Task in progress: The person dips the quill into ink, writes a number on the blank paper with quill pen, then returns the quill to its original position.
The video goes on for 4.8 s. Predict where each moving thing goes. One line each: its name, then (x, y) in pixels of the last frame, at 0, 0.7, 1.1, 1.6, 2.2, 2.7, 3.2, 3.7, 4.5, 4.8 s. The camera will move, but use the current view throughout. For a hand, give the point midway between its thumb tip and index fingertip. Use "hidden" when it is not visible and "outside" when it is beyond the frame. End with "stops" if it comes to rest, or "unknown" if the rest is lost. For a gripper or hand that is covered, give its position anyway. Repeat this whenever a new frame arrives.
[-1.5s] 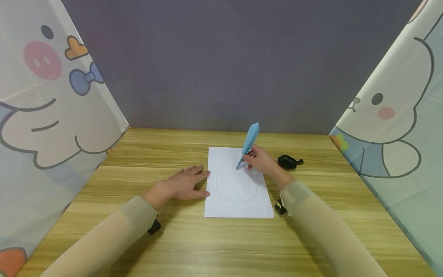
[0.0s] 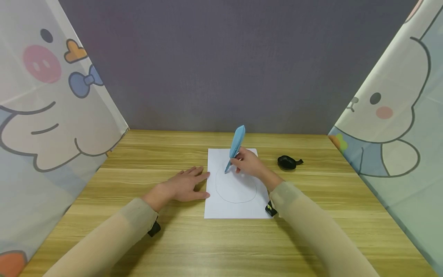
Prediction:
light blue feather quill pen: (235, 148) (228, 151) (226, 151) (226, 152) (249, 146) (267, 152) (283, 154) (292, 153) (292, 161) (299, 166)
right hand: (231, 160) (223, 163) (221, 164) (221, 164) (243, 157) (261, 163) (275, 166) (285, 164) (289, 158) (293, 156)

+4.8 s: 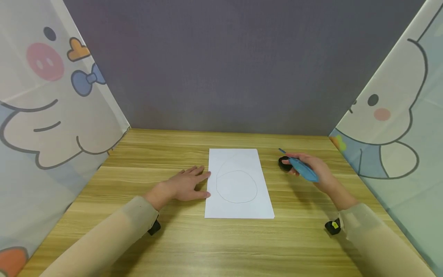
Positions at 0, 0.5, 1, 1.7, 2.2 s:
light blue feather quill pen: (300, 166) (307, 174) (310, 180) (307, 182) (308, 183)
right hand: (294, 157) (309, 165) (311, 174) (308, 178) (310, 177)

